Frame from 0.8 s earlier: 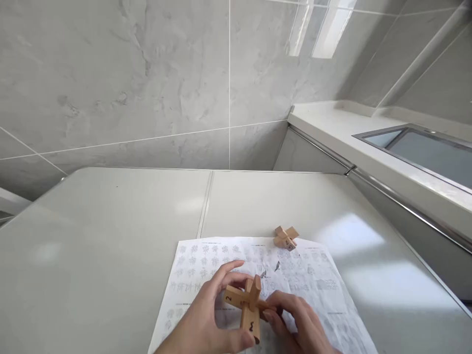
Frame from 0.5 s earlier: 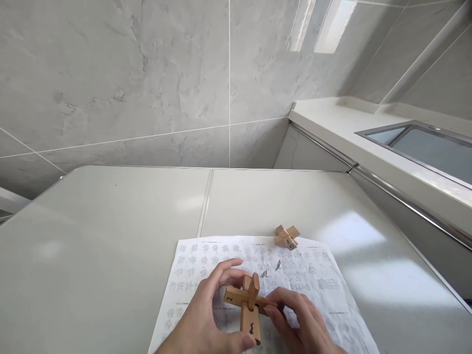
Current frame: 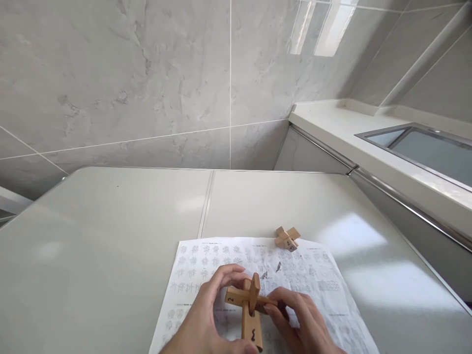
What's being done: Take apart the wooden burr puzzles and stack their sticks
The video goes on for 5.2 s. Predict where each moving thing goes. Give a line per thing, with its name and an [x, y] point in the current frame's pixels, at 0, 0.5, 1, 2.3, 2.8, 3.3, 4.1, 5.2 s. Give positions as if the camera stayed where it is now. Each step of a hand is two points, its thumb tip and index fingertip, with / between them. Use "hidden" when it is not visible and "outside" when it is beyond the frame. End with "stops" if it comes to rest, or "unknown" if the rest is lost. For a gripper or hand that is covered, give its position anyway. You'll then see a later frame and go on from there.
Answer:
flat wooden piece marked 1: [254, 292] [256, 291] [267, 302] [259, 308] [257, 301] stops
flat wooden piece marked 2: [249, 300] [252, 299] [246, 292] [246, 285] [252, 295] [255, 297] [257, 298] [264, 293]
flat wooden piece marked 3: [251, 319] [253, 316] [247, 307] [245, 298] [253, 311] [252, 317] [253, 326] [249, 333]
left hand: outside/[241, 271] [262, 352]/[242, 271] [254, 341]/[240, 269] [253, 325]/[240, 267] outside/[248, 275] outside/[248, 273] outside/[259, 287] [255, 312]/[277, 308]
right hand: [270, 306]/[266, 303] [263, 326]/[262, 285] [268, 312]/[266, 276] [254, 322]/[250, 285] [271, 301]/[268, 308] [274, 303]/[276, 317] [271, 297]/[274, 312] [275, 297]/[276, 311]

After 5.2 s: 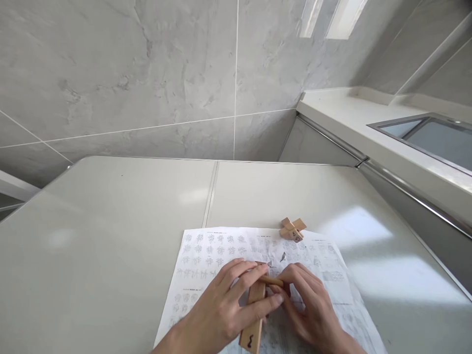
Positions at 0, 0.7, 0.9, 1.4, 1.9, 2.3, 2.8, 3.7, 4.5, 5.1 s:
flat wooden piece marked 1: [264, 287] [264, 287] [264, 287] [264, 287] [255, 288] [244, 299] [247, 301] [236, 282] [193, 241] [194, 240]
flat wooden piece marked 2: [268, 280] [280, 274] [285, 284] [280, 292] [271, 292] [260, 292] [261, 293] [247, 270] [203, 229] [203, 230]
flat wooden piece marked 3: [253, 317] [247, 285] [248, 272] [246, 276] [242, 290] [237, 309] hidden hidden [189, 242] [190, 243]
left hand: [258, 298]/[282, 294] [252, 290]/[255, 276] [247, 280]/[251, 262] [243, 281]/[252, 260] [259, 303]/[256, 267] [266, 332]/[261, 267] [266, 321]/[265, 267] [253, 293]/[249, 247] [207, 245]/[193, 219] [208, 247]/[192, 220]
right hand: [278, 284]/[280, 298] [293, 256]/[285, 270] [286, 258]/[279, 259] [277, 267]/[272, 265] [277, 273]/[269, 271] [276, 279]/[267, 280] [277, 278]/[267, 278] [277, 275]/[271, 274] [281, 269]/[275, 260] [293, 252]/[290, 237]

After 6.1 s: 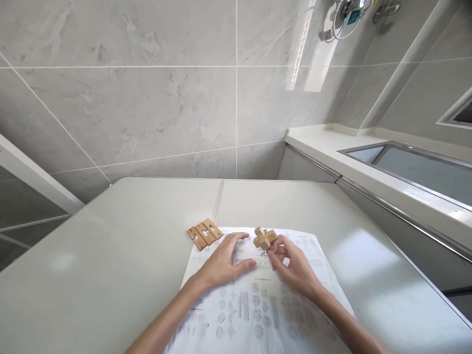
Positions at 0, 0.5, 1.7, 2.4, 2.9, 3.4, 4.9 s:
pale notched wooden stick: [268, 238] [250, 243] [254, 258] [252, 251] [251, 245] [247, 251] hidden
pale notched wooden stick: [263, 239] [246, 246] [252, 267] [250, 260] [247, 252] [233, 235] [252, 246]
pale notched wooden stick: [260, 237] [244, 241] [248, 253] [247, 246] [244, 240] [233, 227] [242, 247]
left hand: [255, 260]/[252, 236] [255, 256]/[257, 241] [259, 275]/[257, 243] [258, 270]/[257, 241] [255, 260]/[252, 239] [238, 234]/[243, 234] [252, 259]/[247, 235]
right hand: [268, 250]/[276, 256] [248, 253]/[254, 253] [256, 268]/[248, 260] [247, 261]/[243, 253] [255, 246]/[253, 252] [251, 252]/[250, 254] [257, 249]/[252, 253]

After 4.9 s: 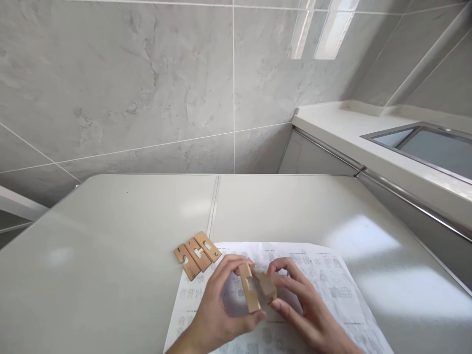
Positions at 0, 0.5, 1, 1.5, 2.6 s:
pale notched wooden stick: hidden [256, 273] [251, 281] [248, 290] [170, 304]
pale notched wooden stick: [265, 285] [264, 267] [258, 277] [256, 286] [179, 297]
pale notched wooden stick: [249, 288] [248, 279] [244, 286] [241, 295] [161, 316]
left hand: [267, 313]/[256, 270] [253, 290]/[246, 262] [256, 294]/[251, 259] [252, 299]/[256, 265] [171, 303]/[158, 279]
right hand: [274, 296]/[265, 298] [271, 274]/[273, 277] [264, 290]/[255, 278] [265, 292]/[255, 298] [264, 295]/[262, 305]

